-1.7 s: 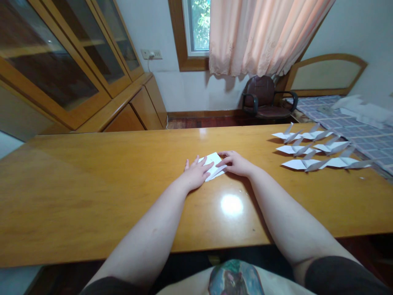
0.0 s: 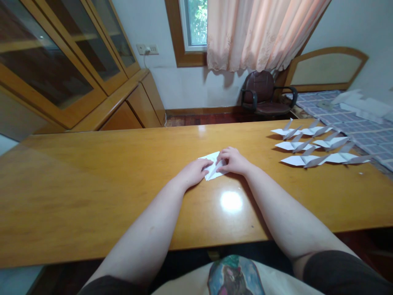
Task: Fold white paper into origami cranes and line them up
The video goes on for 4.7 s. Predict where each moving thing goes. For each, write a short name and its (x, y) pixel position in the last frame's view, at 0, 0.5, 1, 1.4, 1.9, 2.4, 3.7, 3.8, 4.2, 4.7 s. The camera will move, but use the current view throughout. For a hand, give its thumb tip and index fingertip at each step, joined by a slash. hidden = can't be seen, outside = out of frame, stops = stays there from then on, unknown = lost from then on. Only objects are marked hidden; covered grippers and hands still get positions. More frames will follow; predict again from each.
folded white paper: (212, 166) (211, 162) (207, 156) stops
left hand: (208, 172)/(215, 165) (208, 170)/(212, 162) (209, 169)/(208, 158) (209, 169)/(207, 159) (209, 168)/(207, 160) (208, 168)/(208, 160) (203, 169)/(209, 172) (205, 170)/(210, 172) (210, 177)/(213, 178) (202, 163)/(196, 155)
right hand: (217, 171)/(217, 164) (218, 163)/(218, 160) (216, 163)/(214, 163) (216, 169)/(213, 169) (216, 169)/(213, 170) (215, 170)/(213, 170) (216, 162)/(216, 162) (216, 162)/(216, 161) (216, 158)/(218, 159) (217, 160)/(218, 156)

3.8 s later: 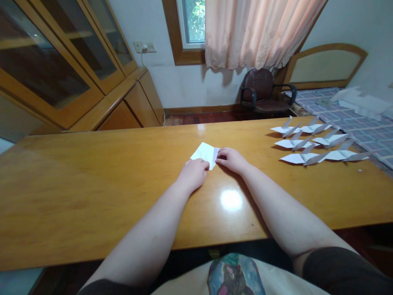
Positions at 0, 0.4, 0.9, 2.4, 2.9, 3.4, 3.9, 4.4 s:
folded white paper: (206, 155) (206, 155) (207, 155) (212, 153) (214, 153) (212, 153) (212, 152) (214, 155)
left hand: (204, 169)/(209, 171) (210, 176)/(213, 177) (202, 162)/(195, 154) (206, 154)/(204, 152) (205, 154)/(206, 152) (203, 152)/(199, 148) (205, 155)/(200, 148) (203, 155)/(201, 152)
right hand: (216, 161)/(215, 160) (216, 157)/(217, 158) (217, 159)/(217, 155) (218, 154)/(214, 155) (214, 159)/(221, 136) (214, 157)/(214, 155) (217, 158)/(216, 157) (217, 159)/(217, 159)

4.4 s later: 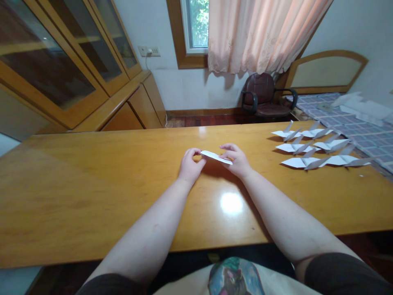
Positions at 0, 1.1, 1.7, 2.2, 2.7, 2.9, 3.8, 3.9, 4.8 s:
folded white paper: (216, 157) (213, 164) (214, 167) (215, 167) (218, 168) (215, 166) (216, 166) (216, 166) (212, 168)
left hand: (205, 158)/(202, 154) (210, 158)/(208, 151) (211, 161)/(207, 159) (207, 167)/(210, 157) (216, 188)/(217, 166) (214, 182)/(217, 165) (212, 184)/(217, 168) (212, 182)/(216, 167) (210, 165)/(206, 172)
right hand: (219, 161)/(219, 162) (216, 161)/(215, 158) (214, 167)/(217, 157) (218, 163)/(218, 150) (227, 170)/(219, 151) (224, 170)/(216, 165) (222, 167)/(218, 165) (222, 167)/(219, 165) (218, 167)/(220, 173)

